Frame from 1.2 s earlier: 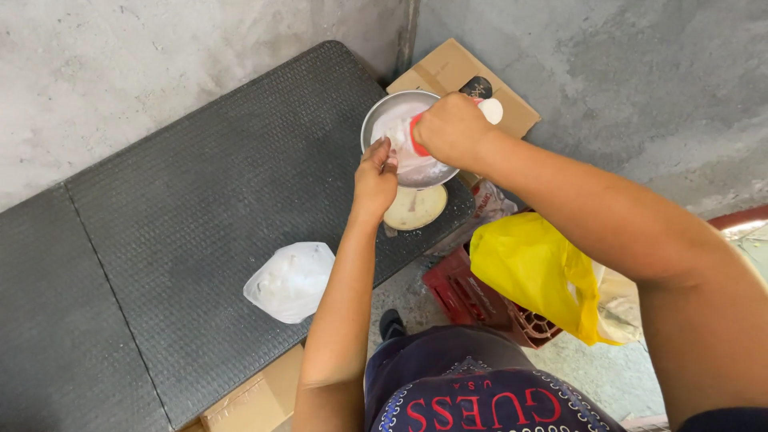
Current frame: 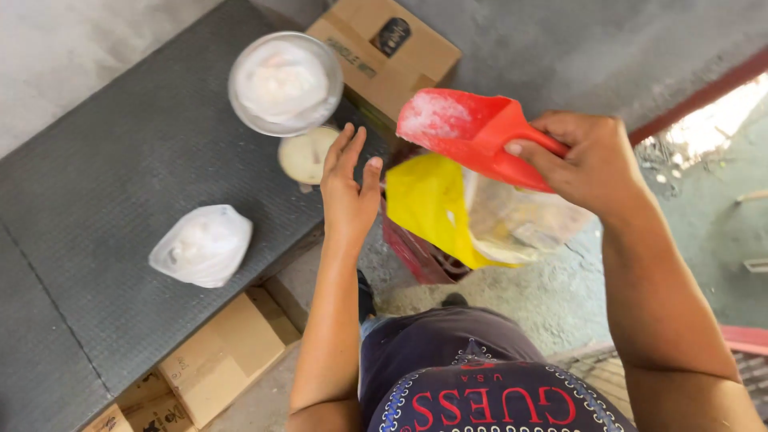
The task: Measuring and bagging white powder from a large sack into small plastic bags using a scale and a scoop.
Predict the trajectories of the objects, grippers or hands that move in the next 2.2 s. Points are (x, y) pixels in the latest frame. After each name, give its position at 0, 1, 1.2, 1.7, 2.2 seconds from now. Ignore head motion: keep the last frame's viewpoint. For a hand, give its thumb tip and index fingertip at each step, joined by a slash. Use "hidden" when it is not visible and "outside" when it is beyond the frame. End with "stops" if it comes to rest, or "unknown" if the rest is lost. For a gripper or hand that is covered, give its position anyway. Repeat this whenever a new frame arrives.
red plastic scoop: (474, 134) (519, 226) (513, 222) (499, 227) (493, 222)
left hand: (375, 156)/(361, 127) (499, 239)/(482, 227) (502, 241)/(484, 231) (493, 237)/(481, 229) (489, 232)/(477, 225)
right hand: (516, 147)/(527, 141) (530, 236)/(540, 233) (525, 230)/(534, 228) (509, 236)/(517, 233) (506, 230)/(516, 230)

